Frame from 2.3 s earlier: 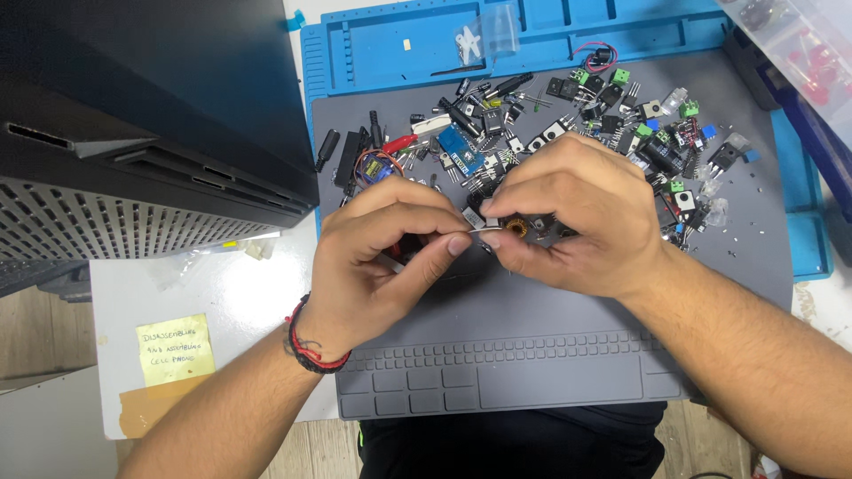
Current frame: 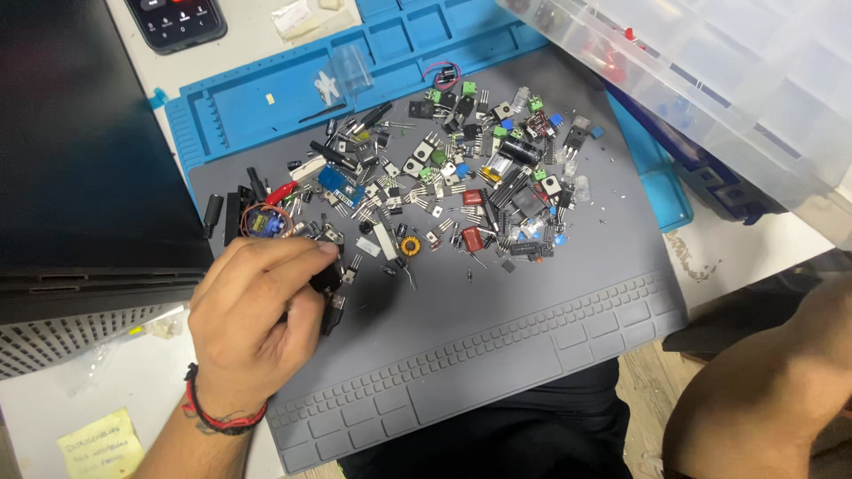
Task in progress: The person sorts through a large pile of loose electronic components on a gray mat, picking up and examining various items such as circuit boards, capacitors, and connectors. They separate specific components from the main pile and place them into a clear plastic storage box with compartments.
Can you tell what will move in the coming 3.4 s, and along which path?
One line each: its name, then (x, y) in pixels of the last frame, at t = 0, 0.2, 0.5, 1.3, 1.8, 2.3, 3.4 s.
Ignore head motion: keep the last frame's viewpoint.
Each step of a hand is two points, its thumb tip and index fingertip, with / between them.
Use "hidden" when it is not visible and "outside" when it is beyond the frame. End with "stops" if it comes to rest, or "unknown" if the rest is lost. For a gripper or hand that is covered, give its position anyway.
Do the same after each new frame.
left hand: (292, 269)/(326, 260) (282, 268)/(323, 258) (266, 266)/(305, 245) (263, 274)/(305, 239) (274, 273)/(307, 241) (274, 273)/(309, 241) (349, 259)/(335, 253)

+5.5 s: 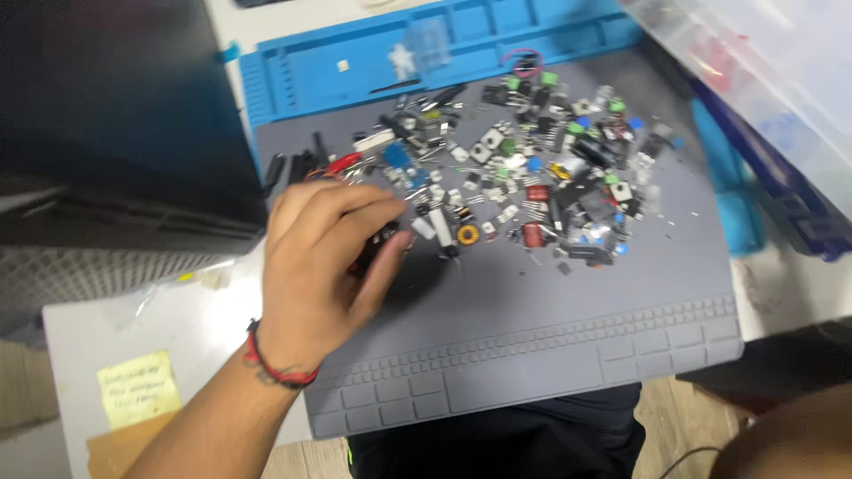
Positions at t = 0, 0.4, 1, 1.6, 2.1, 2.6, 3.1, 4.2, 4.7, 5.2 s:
left hand: (405, 231)/(402, 210) (397, 227)/(395, 205) (381, 224)/(382, 201) (364, 213)/(367, 187) (404, 236)/(396, 204) (396, 242)/(392, 240) (415, 257)/(406, 251) (397, 230)/(386, 202) (375, 206)/(357, 163) (352, 203)/(344, 149)

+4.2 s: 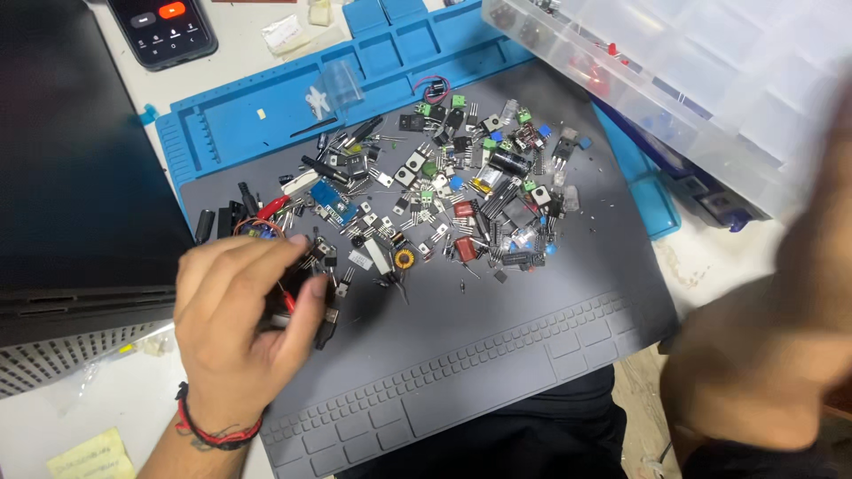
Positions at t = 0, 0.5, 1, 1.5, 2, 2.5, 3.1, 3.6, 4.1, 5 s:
left hand: (316, 273)/(298, 249) (293, 253)/(266, 215) (273, 252)/(254, 202) (226, 274)/(186, 198) (114, 315)/(63, 289) (154, 309)/(79, 296) (367, 275)/(351, 259) (349, 272)/(344, 267) (355, 277)/(345, 276) (356, 287)/(349, 278)

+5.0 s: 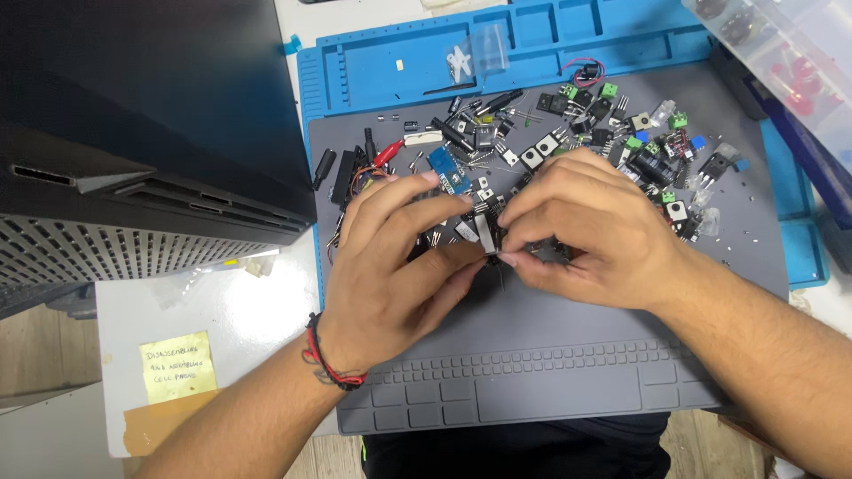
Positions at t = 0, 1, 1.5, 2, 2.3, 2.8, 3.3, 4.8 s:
green LED with wire leads: (493, 255) outside outside hidden hidden hidden hidden hidden
left hand: (480, 261)/(475, 250) (464, 252)/(465, 233) (469, 247)/(452, 191) (463, 246)/(448, 192) (457, 244)/(438, 184) (460, 251)/(445, 195) (464, 251)/(455, 197) (466, 250)/(460, 204)

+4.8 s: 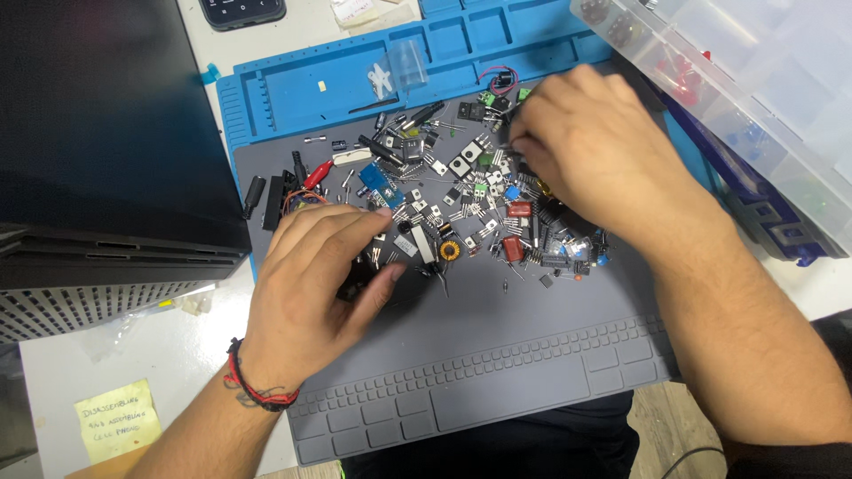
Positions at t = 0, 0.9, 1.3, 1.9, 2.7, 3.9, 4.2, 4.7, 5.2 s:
green LED with wire leads: hidden (409, 275) (417, 285) (399, 270) (407, 280) (481, 245) (667, 214) outside hidden
left hand: (397, 264)/(385, 219) (397, 276)/(401, 273) (404, 290)/(413, 282) (397, 277)/(392, 266) (406, 290)/(402, 284) (408, 302)/(392, 271) (414, 306)/(401, 274) (414, 288)/(403, 268) (402, 286)/(398, 267)
right hand: (517, 148)/(528, 141) (426, 280)/(433, 273) (422, 276)/(429, 248) (415, 271)/(415, 268) (410, 285)/(423, 276) (491, 240)/(500, 234) (722, 172)/(739, 171) outside unknown

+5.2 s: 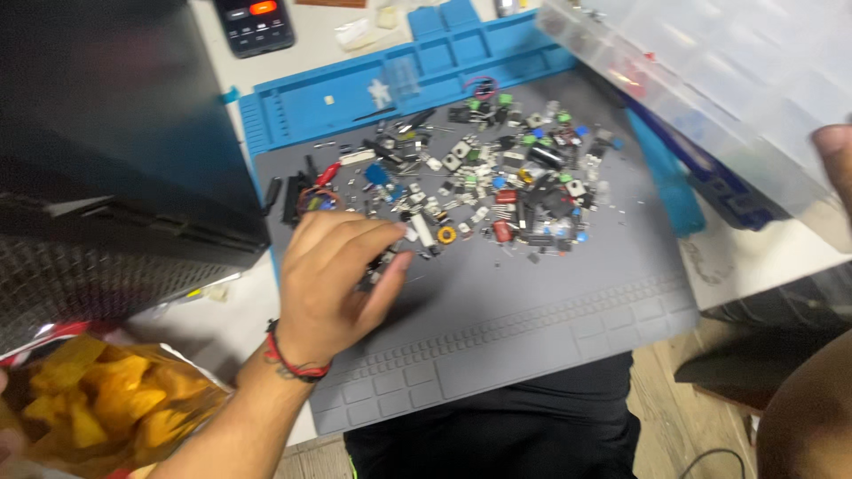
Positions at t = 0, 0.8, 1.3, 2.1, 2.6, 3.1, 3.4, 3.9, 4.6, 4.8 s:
green LED with wire leads: hidden hidden hidden hidden (407, 240) (409, 245) (412, 251) (414, 246) (773, 148) outside

